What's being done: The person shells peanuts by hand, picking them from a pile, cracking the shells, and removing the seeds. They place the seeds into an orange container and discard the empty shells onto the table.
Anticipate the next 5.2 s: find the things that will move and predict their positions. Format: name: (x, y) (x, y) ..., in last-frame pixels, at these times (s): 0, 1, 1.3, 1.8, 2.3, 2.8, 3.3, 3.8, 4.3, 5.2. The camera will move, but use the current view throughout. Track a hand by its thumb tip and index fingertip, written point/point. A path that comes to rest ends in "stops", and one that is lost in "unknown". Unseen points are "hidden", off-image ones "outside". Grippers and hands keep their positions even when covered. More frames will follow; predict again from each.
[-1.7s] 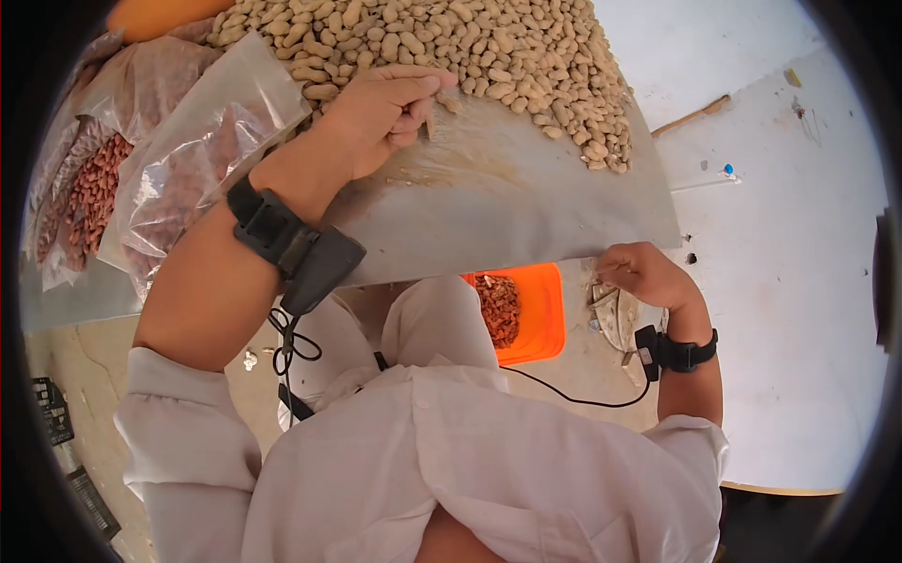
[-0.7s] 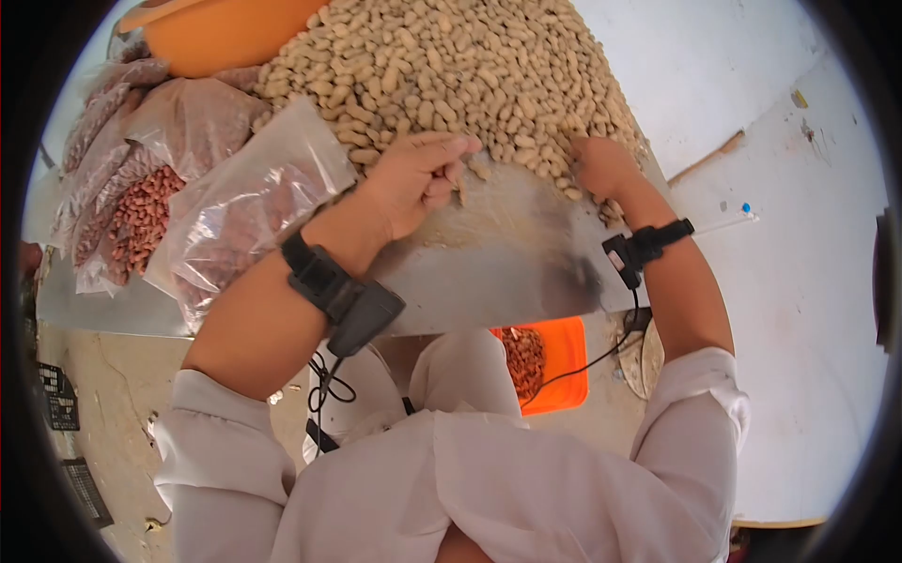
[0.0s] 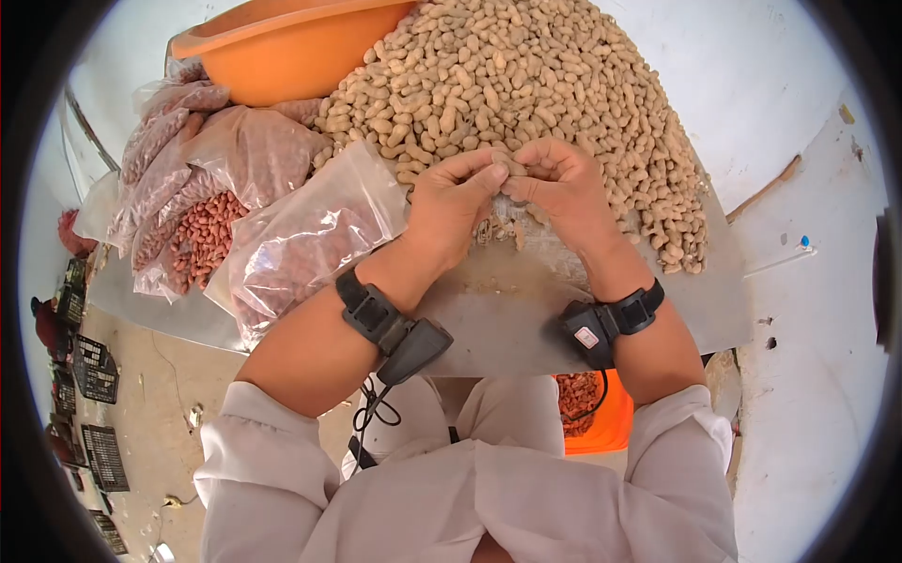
peanut pod: (506, 163) (501, 172) (511, 171) (505, 171) (493, 173) (498, 171) (503, 171) (499, 188) (506, 187) (537, 178)
left hand: (499, 167)/(508, 158) (499, 172)/(499, 181) (495, 167)/(505, 171) (489, 167)/(505, 156) (471, 164)/(487, 176) (480, 168)/(490, 183) (496, 172)/(495, 185) (491, 192)/(492, 190) (487, 197)/(495, 188) (503, 182)/(504, 179)
right hand: (513, 176)/(515, 161) (510, 182)/(502, 191) (523, 167)/(510, 171) (524, 174)/(515, 166) (508, 184)/(504, 173) (511, 187)/(509, 163) (507, 192)/(505, 161) (504, 207)/(496, 181) (511, 201)/(506, 184) (521, 188)/(514, 180)

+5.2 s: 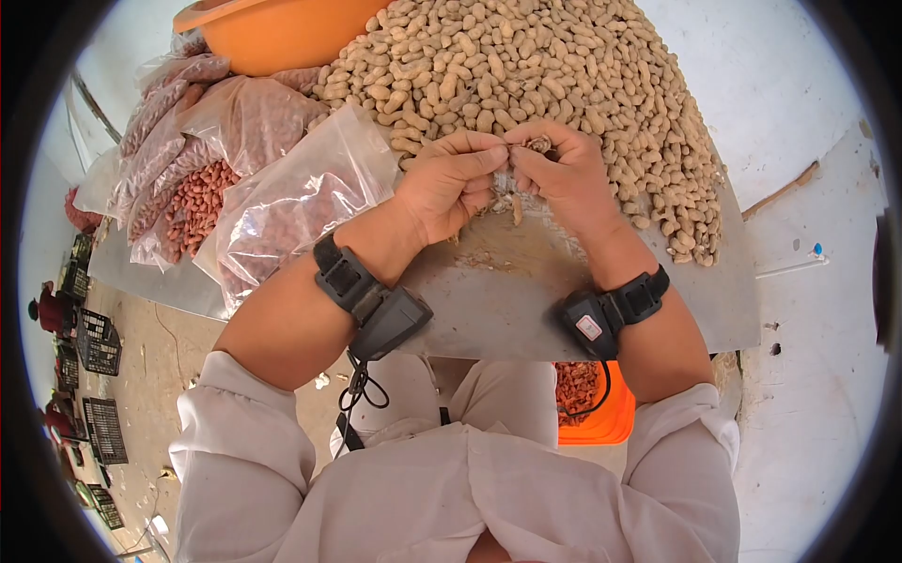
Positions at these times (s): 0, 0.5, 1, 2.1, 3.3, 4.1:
left hand: (500, 148)/(501, 146) (465, 127)/(480, 133) (424, 114)/(482, 120) (434, 117)/(496, 117) (482, 137)/(500, 135) (452, 115)/(485, 125)
right hand: (519, 155)/(513, 147) (529, 139)/(523, 133) (503, 162)/(501, 160) (506, 155)/(502, 151) (689, 373)/(685, 368) (573, 195)/(569, 168)

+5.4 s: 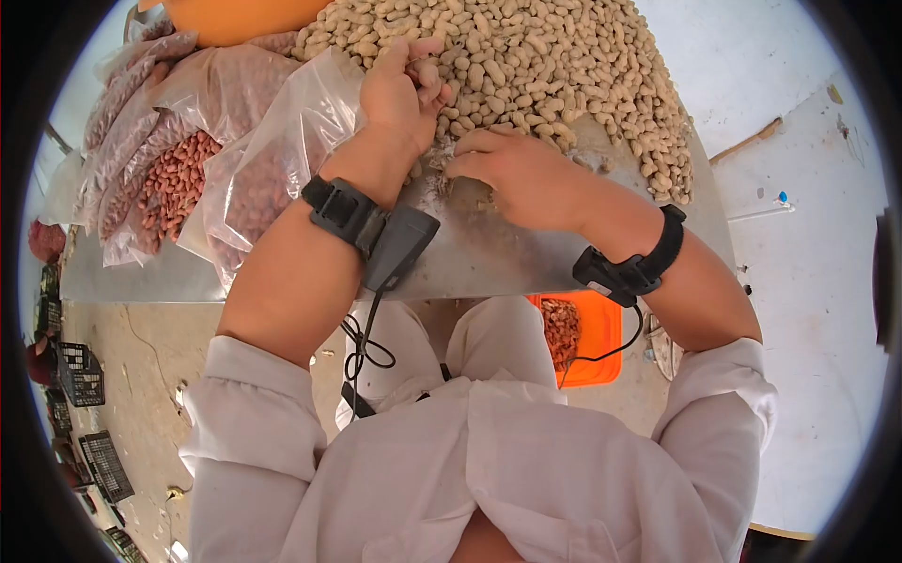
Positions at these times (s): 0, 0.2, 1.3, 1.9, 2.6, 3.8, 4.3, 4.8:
peanut pod: hidden hidden (510, 130) (510, 81) (508, 85) (501, 84) hidden hidden
small heap of empty peanut shells: (440, 172) (438, 176) (481, 195) stops
left hand: (399, 42)/(436, 45) (392, 41)/(428, 44) (472, 57)/(489, 70) (505, 80)/(506, 78) (506, 86)/(509, 84) (489, 87)/(501, 93) (459, 65)/(480, 71) (486, 79)/(498, 83)
right hand: (495, 189)/(455, 171) (484, 184)/(442, 169) (521, 136)/(522, 126) (521, 94)/(513, 94) (517, 96)/(511, 98) (516, 88)/(512, 76) (538, 137)/(536, 124) (544, 112)/(547, 101)

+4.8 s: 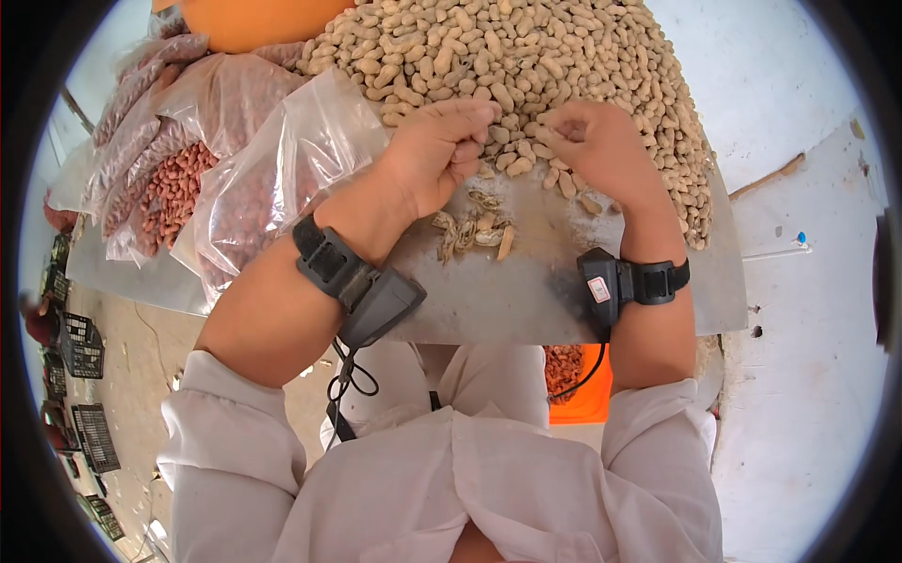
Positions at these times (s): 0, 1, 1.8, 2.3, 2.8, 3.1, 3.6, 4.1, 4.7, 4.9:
peanut pod: (540, 129) (507, 121) (497, 103) (494, 104) (485, 104) (505, 139) hidden hidden hidden hidden
peanut pod: hidden hidden hidden hidden hidden hidden (515, 167) (513, 127) (507, 119) (507, 120)
handful of red peanut seeds: hidden hidden hidden (466, 133) (456, 132) (468, 153) (467, 148) (466, 137) (465, 124) (467, 125)
left hand: (484, 107)/(498, 111) (508, 121)/(510, 125) (487, 99)/(500, 108) (468, 97)/(484, 115) (469, 101)/(486, 106) (498, 143)/(510, 140) (494, 119)/(510, 128) (495, 119)/(501, 112) (503, 127)/(503, 124) (499, 128)/(500, 127)
right hand: (550, 145)/(555, 132) (510, 136)/(499, 103) (528, 109)/(518, 82) (517, 124)/(505, 94) (539, 122)/(524, 85) (545, 154)/(536, 147) (532, 168)/(530, 156) (527, 141)/(522, 132) (519, 136)/(517, 131) (517, 135)/(515, 130)

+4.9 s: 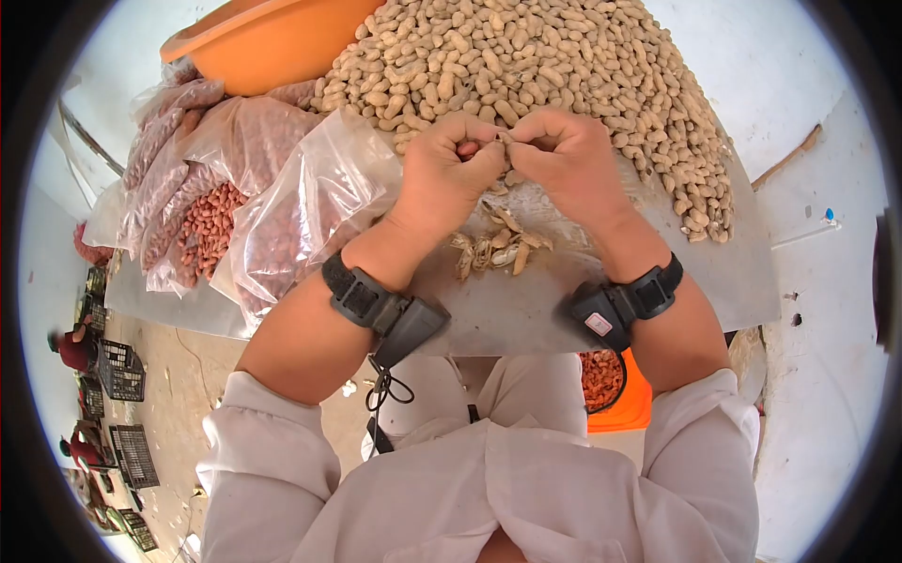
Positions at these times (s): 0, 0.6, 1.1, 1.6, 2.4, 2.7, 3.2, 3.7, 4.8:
peanut pod: (505, 138) (508, 120) (499, 128) (476, 134) hidden hidden hidden hidden hidden
peanut pod: hidden hidden hidden hidden (555, 187) (536, 141) (503, 126) (497, 134) (494, 125)
left hand: (498, 147)/(499, 146) (482, 124)/(490, 124) (478, 116)/(488, 127) (462, 130)/(467, 145) (472, 126)/(492, 133) (484, 133)/(496, 136) (503, 138)/(504, 126) (499, 135)/(500, 135) (479, 127)/(493, 124)
right hand: (515, 152)/(514, 146) (522, 123)/(515, 119) (520, 135)/(516, 124) (509, 154)/(499, 148) (564, 193)/(555, 178) (543, 151)/(533, 137) (521, 129)/(514, 122) (513, 147)/(510, 148) (515, 133)/(505, 129)

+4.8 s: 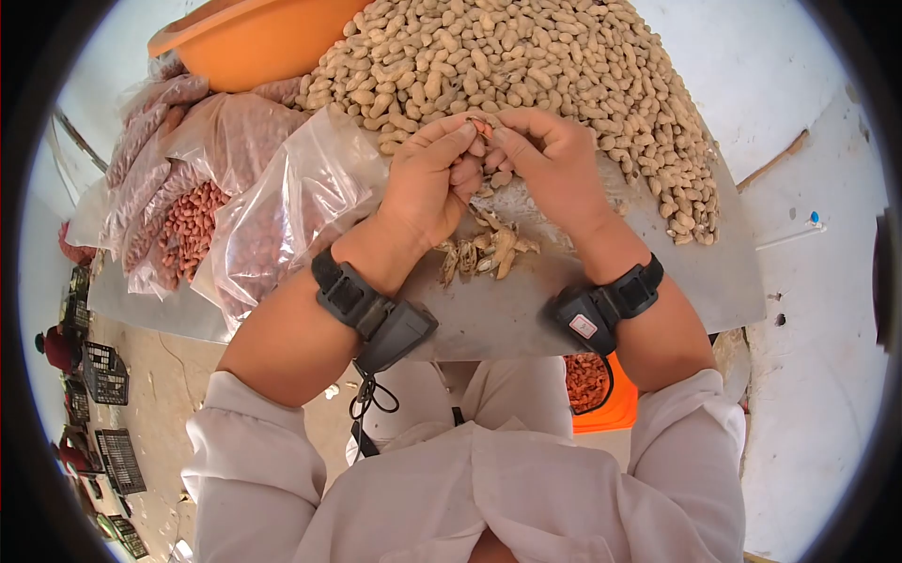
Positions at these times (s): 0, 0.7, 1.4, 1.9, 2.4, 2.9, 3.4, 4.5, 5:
peanut pod: (482, 125) (464, 130) hidden hidden hidden hidden hidden hidden hidden
peanut pod: hidden hidden hidden (542, 180) (500, 137) (492, 138) (487, 130) (512, 124) hidden
left hand: (468, 127)/(481, 124) (456, 134)/(461, 146) (499, 163)/(515, 169) (493, 151)/(500, 154) (491, 139)/(499, 132) (489, 142)/(494, 141) (474, 125)/(486, 129) (469, 132)/(484, 137) (460, 119)/(483, 123)
right hand: (504, 134)/(493, 130) (487, 150)/(484, 139) (569, 199)/(570, 178) (552, 187)/(548, 170) (511, 152)/(504, 131) (502, 155)/(488, 136) (505, 141)/(503, 121) (517, 134)/(517, 111) (591, 199)/(592, 189)

